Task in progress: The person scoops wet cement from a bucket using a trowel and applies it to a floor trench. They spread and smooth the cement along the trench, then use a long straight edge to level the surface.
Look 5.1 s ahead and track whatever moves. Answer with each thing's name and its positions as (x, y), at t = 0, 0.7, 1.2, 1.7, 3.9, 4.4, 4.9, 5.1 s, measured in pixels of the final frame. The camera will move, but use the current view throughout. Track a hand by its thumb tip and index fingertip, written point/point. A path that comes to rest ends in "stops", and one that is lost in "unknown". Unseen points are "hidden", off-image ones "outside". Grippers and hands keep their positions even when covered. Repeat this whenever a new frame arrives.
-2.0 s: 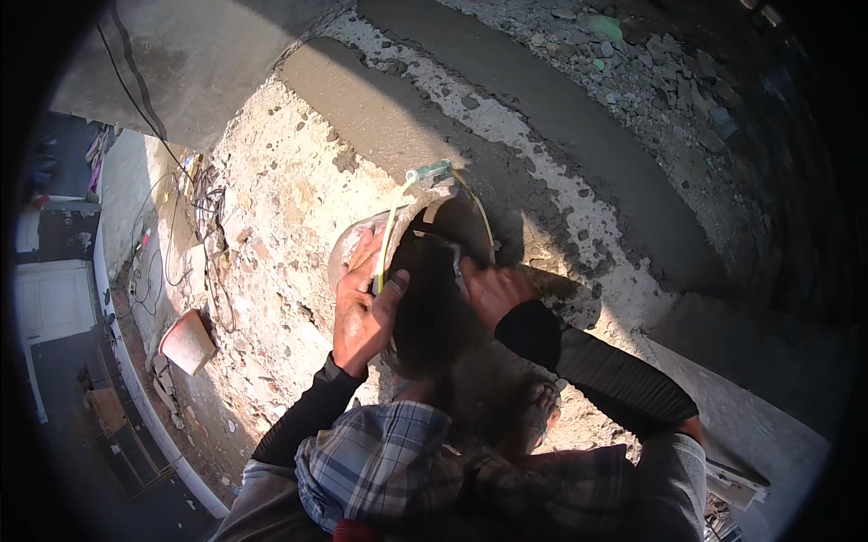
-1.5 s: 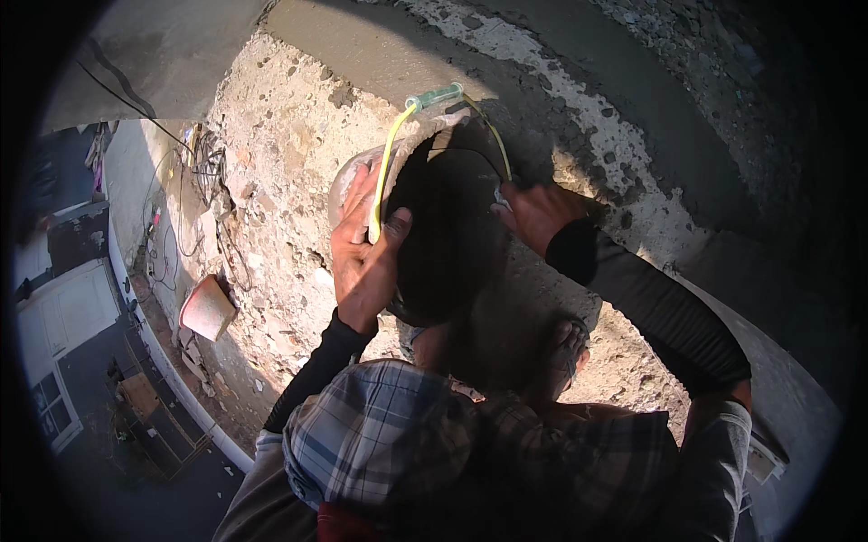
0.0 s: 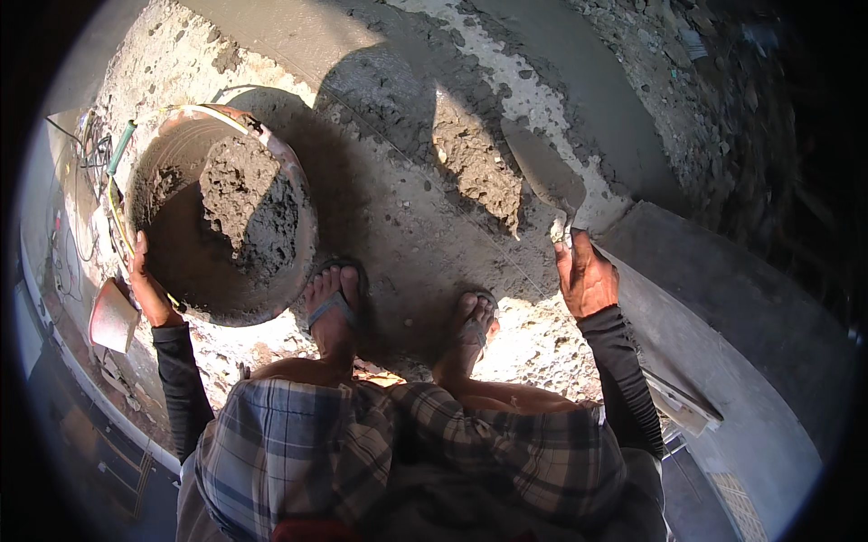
cement bucket with yellow and green handle: (220, 214) (210, 218) (210, 219) (211, 211) (261, 201) (234, 194) (211, 197) (211, 184)
metal trowel with wooden handle: (553, 187) (499, 229) (468, 186) (503, 196) (275, 250) (531, 250) (538, 276) (495, 196)
left hand: (137, 253)/(142, 234) (136, 250)/(140, 231) (141, 241)/(152, 222) (130, 241)/(138, 217) (188, 218)/(190, 216) (140, 224)/(151, 196) (127, 214)/(138, 195) (130, 203)/(142, 189)
right hand: (560, 249)/(573, 235) (528, 265)/(542, 268) (488, 238)/(500, 227) (511, 257)/(522, 254) (318, 300)/(317, 280) (550, 303)/(561, 287) (530, 311)/(507, 321) (480, 233)/(474, 247)

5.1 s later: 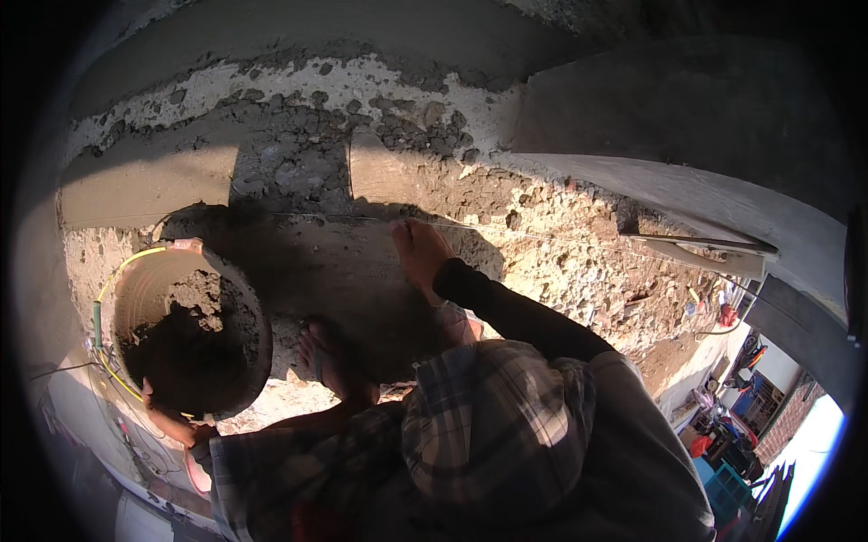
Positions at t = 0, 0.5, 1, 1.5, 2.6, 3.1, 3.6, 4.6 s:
cement bucket with yellow and green handle: (187, 332) (201, 328) (211, 329) (204, 337) (213, 349) (198, 353) (191, 365) (212, 357)
metal trowel with wooden handle: (382, 183) (534, 206) (205, 244) (269, 330) (465, 169) (442, 196) (510, 221) (416, 177)
left hand: (144, 384)/(148, 368) (156, 390)/(155, 374) (205, 349)/(170, 315) (181, 378)/(165, 362) (187, 407)/(186, 391) (179, 390)/(182, 376) (177, 407)/(180, 393) (185, 406)/(189, 392)
right hand: (389, 225)/(400, 237) (553, 246)/(564, 242) (244, 245)/(236, 231) (301, 340)/(320, 332) (486, 207)/(495, 177) (461, 247)/(475, 239) (535, 262)/(527, 276) (432, 212)/(426, 238)

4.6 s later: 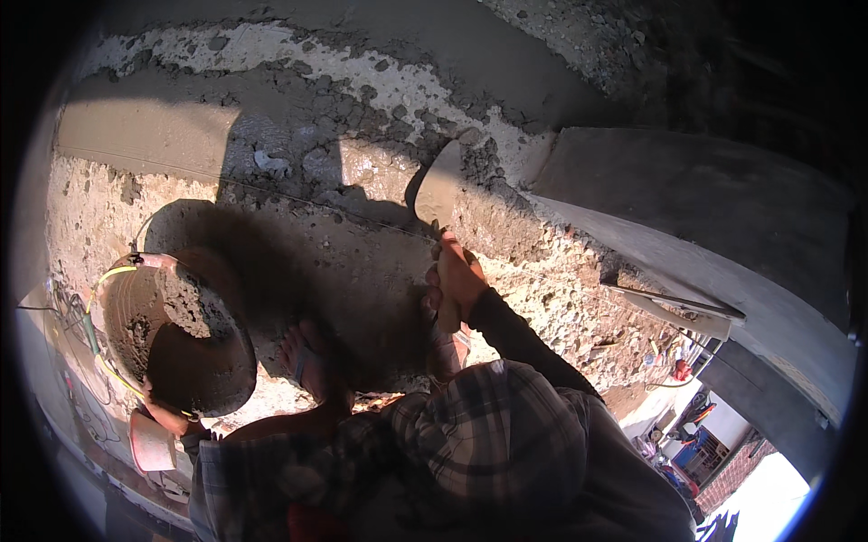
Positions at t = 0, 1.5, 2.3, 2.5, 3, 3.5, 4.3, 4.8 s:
cement bucket with yellow and green handle: (180, 333) (195, 334) (182, 335) (177, 339) (167, 338) (162, 333) (151, 321) (177, 322)
metal trowel with wooden handle: (439, 196) (426, 150) (375, 164) (496, 214) (490, 231) (464, 172) (473, 250) (485, 247)
left hand: (145, 382)/(150, 367) (157, 395)/(157, 382) (150, 387)/(155, 370) (148, 392)/(150, 377) (139, 385)/(143, 371) (137, 383)/(139, 369) (129, 353)/(132, 339) (139, 385)/(138, 367)
right hand: (448, 233)/(435, 257) (448, 201)/(463, 194) (399, 208)/(398, 220) (500, 251)/(482, 263) (510, 275)/(491, 287) (467, 209)/(445, 223) (482, 307)/(469, 324) (513, 305)/(503, 314)

